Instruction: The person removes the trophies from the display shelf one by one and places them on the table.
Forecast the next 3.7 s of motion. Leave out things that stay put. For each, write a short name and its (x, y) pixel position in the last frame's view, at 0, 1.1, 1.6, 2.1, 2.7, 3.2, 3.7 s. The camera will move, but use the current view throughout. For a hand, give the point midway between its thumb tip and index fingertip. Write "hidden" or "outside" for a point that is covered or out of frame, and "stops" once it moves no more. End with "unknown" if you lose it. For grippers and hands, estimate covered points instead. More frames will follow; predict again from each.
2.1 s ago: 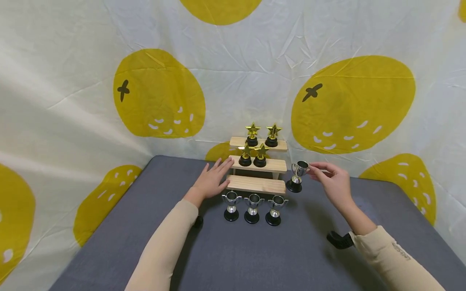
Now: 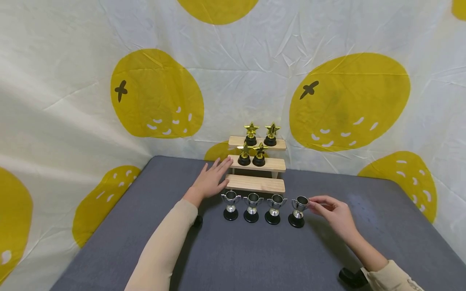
right hand: (314, 203) (316, 205) (323, 202) (321, 186) (304, 164) (289, 150) (276, 145)

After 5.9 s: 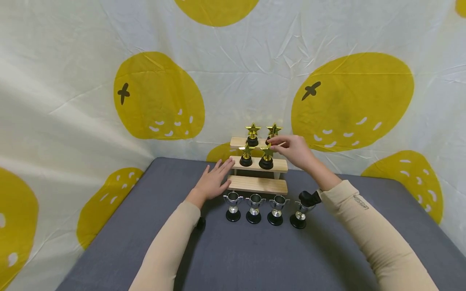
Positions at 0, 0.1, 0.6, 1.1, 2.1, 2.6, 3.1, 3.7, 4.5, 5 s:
gold star trophy: (267, 158) (267, 159) (271, 165) (272, 173) (262, 201) (255, 211) (252, 221) (246, 227) stops
right hand: (274, 145) (275, 146) (279, 152) (282, 161) (272, 189) (264, 202) (257, 213) (249, 220) stops

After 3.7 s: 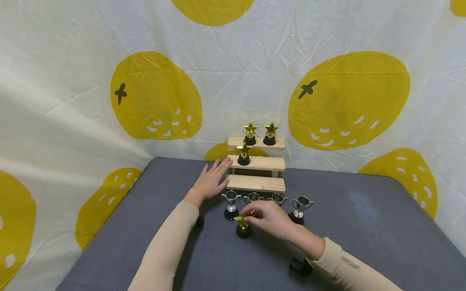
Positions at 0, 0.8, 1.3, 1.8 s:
right hand: (247, 218) (247, 220) (248, 218) (256, 200)

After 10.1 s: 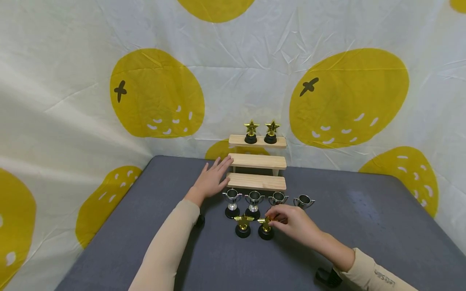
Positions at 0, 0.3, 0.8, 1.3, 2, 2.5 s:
right hand: (272, 222) (273, 222) (274, 221) (281, 208) (290, 173) (290, 155)

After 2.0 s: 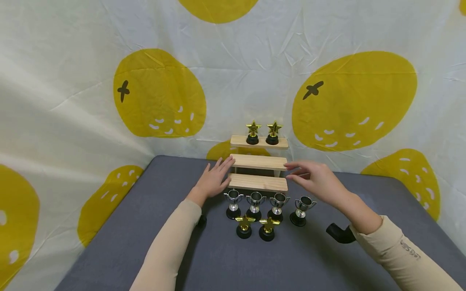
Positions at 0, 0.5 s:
right hand: (292, 174) (292, 156)

